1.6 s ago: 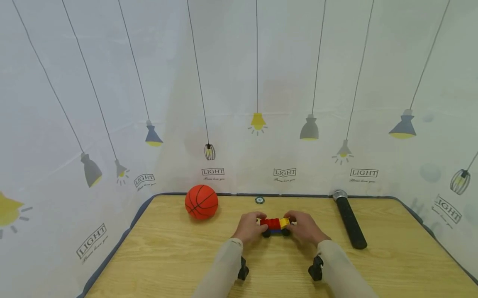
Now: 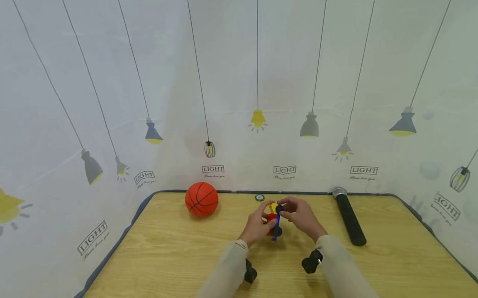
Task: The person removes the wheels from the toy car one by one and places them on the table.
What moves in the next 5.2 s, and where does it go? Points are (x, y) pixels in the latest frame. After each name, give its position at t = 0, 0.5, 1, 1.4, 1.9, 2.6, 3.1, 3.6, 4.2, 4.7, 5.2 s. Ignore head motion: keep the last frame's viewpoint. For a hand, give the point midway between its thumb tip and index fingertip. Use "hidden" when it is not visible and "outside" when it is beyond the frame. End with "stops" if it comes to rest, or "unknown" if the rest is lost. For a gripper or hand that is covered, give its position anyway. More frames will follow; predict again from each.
red, yellow and blue toy car: (273, 222) (273, 221) (275, 223) (274, 224) (271, 226) (264, 223) (264, 224) (260, 224) (261, 225) (265, 225) (266, 223)
black toy wheel: (279, 209) (279, 208) (281, 209) (281, 213) (281, 215) (284, 218) (287, 220) (285, 220) (279, 215) stops
black toy wheel: (277, 231) (279, 231) (280, 232) (279, 235) (273, 235) (268, 231) (268, 232) (264, 231) (265, 232) (269, 231) (272, 230)
left hand: (275, 207) (275, 206) (277, 208) (278, 210) (272, 209) (261, 203) (261, 204) (258, 203) (259, 204) (262, 205) (264, 204)
right hand: (278, 205) (277, 204) (276, 206) (276, 209) (277, 210) (284, 214) (288, 214) (287, 213) (285, 210) (278, 213) (273, 223)

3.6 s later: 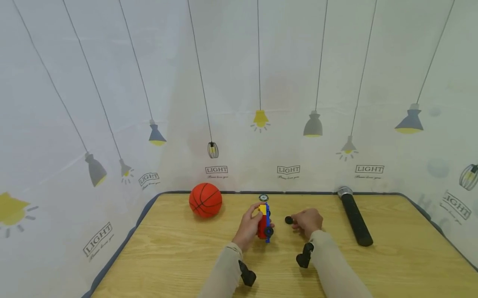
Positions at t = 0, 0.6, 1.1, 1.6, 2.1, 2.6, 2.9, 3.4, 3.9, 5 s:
black toy wheel: (268, 232) (269, 233) (273, 232) (276, 231) (278, 229) (278, 229) (279, 230) (280, 230) (280, 230) (290, 219)
left hand: (262, 204) (263, 205) (266, 206) (268, 205) (270, 204) (271, 202) (272, 202) (271, 203) (266, 203) (260, 201)
right hand: (291, 213) (289, 210) (282, 213) (277, 223) (277, 225) (274, 225) (275, 226) (276, 226) (274, 227) (291, 213)

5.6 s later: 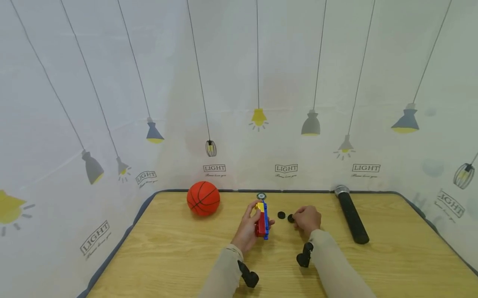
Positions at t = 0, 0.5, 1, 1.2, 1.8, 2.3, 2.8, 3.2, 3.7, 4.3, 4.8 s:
red, yellow and blue toy car: (262, 221) (260, 221) (260, 220) (261, 220) (263, 220) (265, 221) (267, 221) (268, 217) (272, 217) (283, 228) (277, 224)
left hand: (259, 201) (257, 200) (257, 200) (257, 199) (260, 199) (262, 201) (262, 202) (261, 201) (263, 205) (285, 208) (275, 203)
right hand: (291, 213) (295, 213) (297, 210) (297, 208) (290, 208) (284, 212) (273, 218) (269, 219) (276, 211) (281, 204) (283, 206)

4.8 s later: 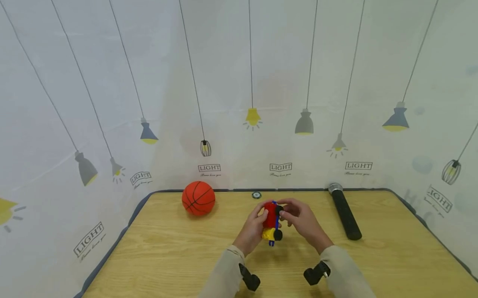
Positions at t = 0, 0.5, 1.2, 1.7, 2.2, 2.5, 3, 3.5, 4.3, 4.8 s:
red, yellow and blue toy car: (272, 222) (270, 224) (270, 230) (267, 229) (261, 229) stops
black toy wheel: (279, 210) (277, 212) (277, 217) (276, 213) (284, 211) (289, 211) (293, 215) stops
black toy wheel: (278, 235) (274, 238) (275, 243) (273, 241) (268, 239) stops
left hand: (269, 201) (269, 203) (269, 207) (264, 208) stops
right hand: (277, 204) (272, 206) (271, 214) (274, 210) (282, 206) (288, 206) (293, 211) (294, 212) (295, 211) (295, 208)

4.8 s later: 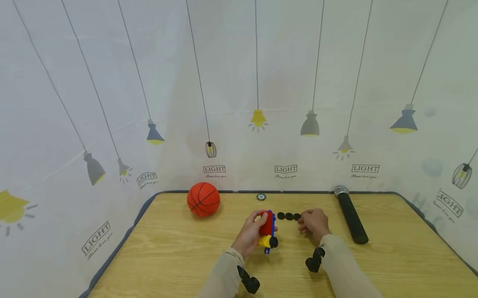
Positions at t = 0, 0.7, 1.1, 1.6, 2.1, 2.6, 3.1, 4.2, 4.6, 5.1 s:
black toy wheel: (273, 242) (271, 237) (270, 234) (271, 235) (273, 236) (274, 238) (273, 240) (280, 229) (289, 223) (304, 218)
left hand: (267, 208) (263, 206) (262, 205) (262, 205) (264, 206) (264, 209) (264, 210) (258, 207) (253, 207) (254, 211)
right hand: (300, 211) (286, 210) (277, 222) (270, 229) (267, 233) (267, 236) (267, 237) (275, 223) (286, 218) (304, 213)

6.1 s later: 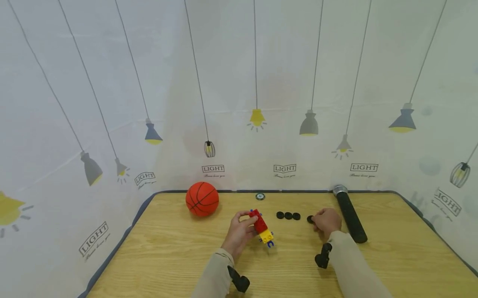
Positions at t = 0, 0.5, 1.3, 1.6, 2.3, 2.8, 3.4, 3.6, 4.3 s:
red, yellow and blue toy car: (262, 228) (261, 228) (260, 229) (259, 229) (264, 228) (265, 228) (267, 224) (268, 224) (272, 227)
left hand: (253, 210) (252, 210) (251, 211) (250, 211) (255, 211) (259, 210) (258, 210) (258, 211) (260, 221)
right hand: (311, 215) (310, 211) (310, 210) (310, 207) (307, 201) (294, 197) (275, 218) (275, 220) (281, 222)

